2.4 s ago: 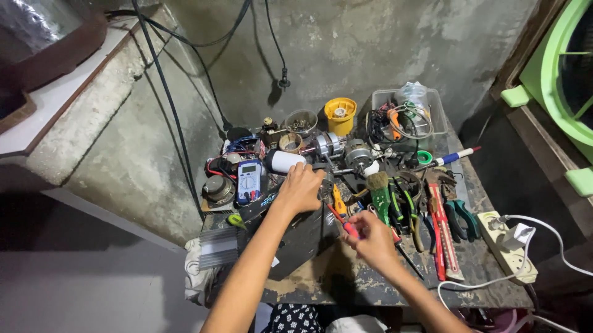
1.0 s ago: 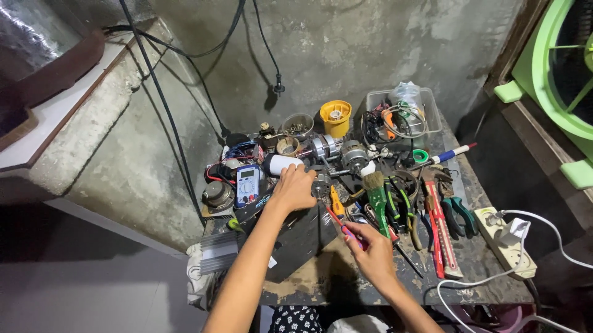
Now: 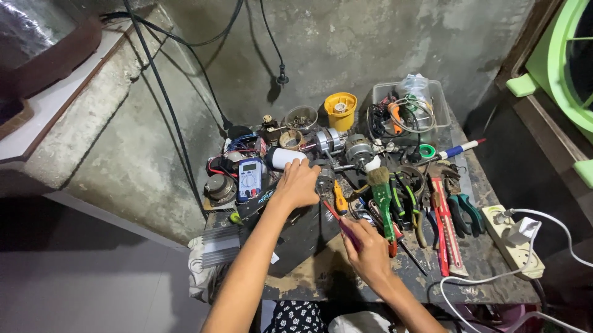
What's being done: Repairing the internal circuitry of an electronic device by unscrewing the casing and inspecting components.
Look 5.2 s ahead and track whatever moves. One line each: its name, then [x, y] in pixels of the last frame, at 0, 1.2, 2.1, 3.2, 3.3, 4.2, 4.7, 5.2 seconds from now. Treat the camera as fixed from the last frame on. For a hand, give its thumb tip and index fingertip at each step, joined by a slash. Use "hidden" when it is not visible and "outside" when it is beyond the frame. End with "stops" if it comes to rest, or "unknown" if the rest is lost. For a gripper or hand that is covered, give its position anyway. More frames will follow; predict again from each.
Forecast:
right hand: [347, 236]/[344, 218] [351, 225]/[349, 220] [344, 235]/[348, 226] [351, 230]/[346, 231] [352, 223]/[347, 224] [344, 231]/[345, 227] [348, 226]/[341, 226] [343, 232]/[344, 220]

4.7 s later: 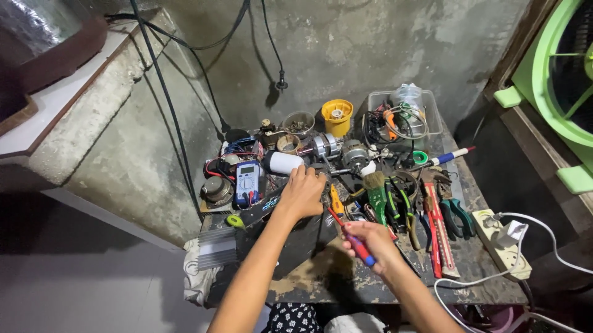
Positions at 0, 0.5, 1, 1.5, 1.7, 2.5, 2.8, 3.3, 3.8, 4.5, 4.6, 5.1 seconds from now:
red and blue screwdriver: [348, 233] [345, 234] [346, 235] [389, 284] [382, 279] [349, 255] [356, 253] [361, 253] [366, 251] [354, 243] [356, 245] [356, 250]
black box-shaped device casing: [292, 233] [291, 232] [291, 233] [294, 234] [296, 234] [296, 246] [297, 245] [298, 243] [300, 245] [298, 253] [298, 254] [298, 259]
left hand: [312, 198]/[316, 186] [314, 199]/[317, 186] [312, 198]/[316, 186] [315, 213]/[298, 177] [308, 208]/[284, 176] [283, 212]/[259, 192] [287, 213]/[263, 190] [288, 213]/[263, 190] [291, 216]/[267, 192] [299, 231]/[275, 201] [299, 233]/[276, 203] [307, 240]/[280, 207]
right hand: [348, 229]/[341, 229] [343, 234]/[344, 223] [347, 235]/[345, 226] [381, 284]/[382, 280] [366, 277]/[363, 269] [334, 254]/[334, 239] [341, 253]/[343, 252] [344, 251]/[350, 240] [345, 244]/[356, 243] [330, 239]/[339, 222] [333, 239]/[341, 225] [333, 246]/[340, 230]

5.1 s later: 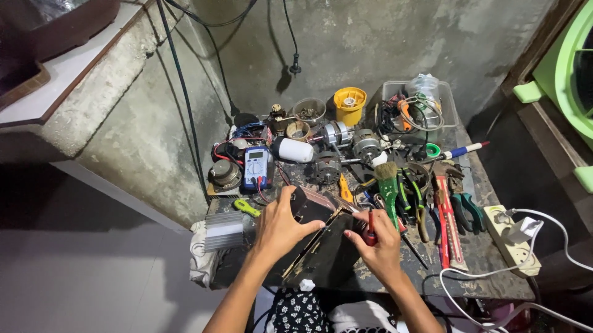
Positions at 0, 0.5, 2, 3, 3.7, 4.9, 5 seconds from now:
red and blue screwdriver: [370, 236] [385, 242] [378, 237] [387, 230] [384, 222] [400, 208] [399, 209]
black box-shaped device casing: [310, 242] [321, 248] [321, 242] [332, 238] [332, 229] stops
left hand: [321, 224]/[293, 190] [333, 240]/[303, 201] [336, 226]/[327, 191] [357, 198]/[348, 165] [356, 194]/[346, 160] [357, 196]/[346, 164] [358, 196]/[347, 165]
right hand: [347, 231]/[354, 215] [363, 237]/[367, 226] [353, 225]/[361, 217] [383, 238]/[386, 216] [381, 233]/[382, 210] [398, 215]/[408, 208] [404, 218]/[406, 204]

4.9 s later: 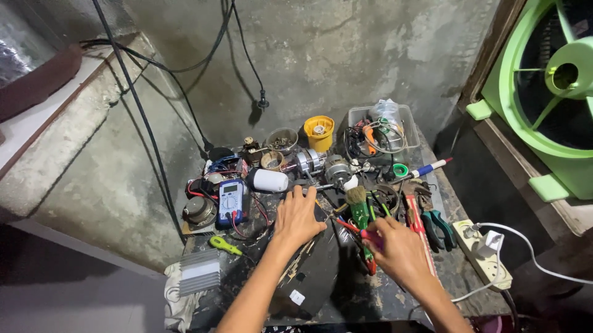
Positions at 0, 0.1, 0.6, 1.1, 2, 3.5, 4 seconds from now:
red and blue screwdriver: [365, 235] [366, 236] [365, 238] [361, 233] [364, 233] [351, 298] [338, 246]
black box-shaped device casing: [302, 264] [303, 265] [302, 267] [301, 268] [308, 263] [290, 290] [281, 270]
left hand: [325, 226]/[311, 195] [325, 227]/[311, 197] [324, 227]/[312, 193] [323, 227]/[313, 191] [331, 228]/[321, 205] [288, 260]/[290, 269] [302, 237]/[309, 221]
right hand: [364, 242]/[373, 235] [371, 245]/[371, 231] [356, 240]/[367, 234] [374, 241]/[365, 233] [374, 244]/[367, 238] [355, 306]/[353, 297] [339, 252]/[339, 247]

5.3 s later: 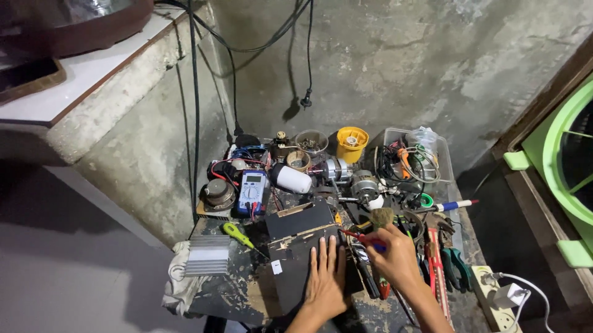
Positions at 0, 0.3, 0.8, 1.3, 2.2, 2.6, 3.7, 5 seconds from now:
red and blue screwdriver: [365, 240] [368, 234] [363, 235] [348, 219] [324, 198] [336, 199] [317, 192] [326, 191]
black box-shaped device casing: [309, 253] [304, 252] [301, 249] stops
left hand: [350, 293]/[343, 244] [338, 294]/[335, 244] [338, 286]/[331, 242] [341, 286]/[329, 242] [350, 264]/[331, 231] [349, 268]/[333, 233] [336, 270]/[329, 230] [349, 274]/[332, 235]
right hand: [371, 249]/[367, 243] [374, 238]/[370, 232] [366, 242]/[371, 226] [348, 218]/[354, 216] [320, 199]/[323, 190] [337, 189]/[337, 186] [320, 183]/[314, 168] [330, 180]/[331, 181]

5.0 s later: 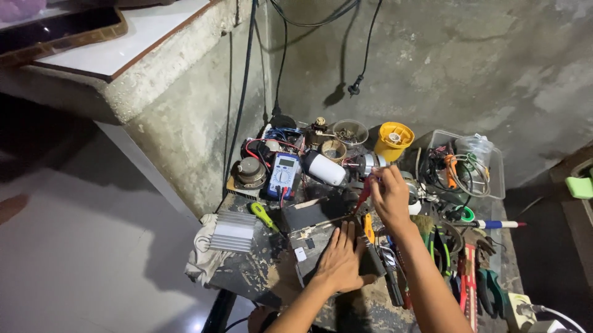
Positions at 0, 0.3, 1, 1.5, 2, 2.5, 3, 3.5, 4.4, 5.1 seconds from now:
red and blue screwdriver: [367, 189] [376, 196] [358, 192] [356, 196] [361, 194] [360, 192] [363, 193] [432, 220] [385, 262] [382, 263]
left hand: [379, 279]/[364, 234] [379, 278]/[363, 239] [377, 279]/[356, 244] [380, 278]/[357, 243] [379, 276]/[357, 243] [377, 282]/[359, 242] [377, 285]/[360, 242] [366, 272]/[361, 241] [310, 303]/[299, 270] [312, 302]/[297, 271]
right hand: [373, 177]/[374, 179] [383, 178]/[393, 186] [355, 181]/[357, 176] [356, 176]/[361, 177] [363, 178]/[372, 179] [355, 184]/[366, 177] [361, 189]/[372, 176] [423, 218]/[433, 203] [375, 267]/[385, 264] [373, 272]/[371, 262]

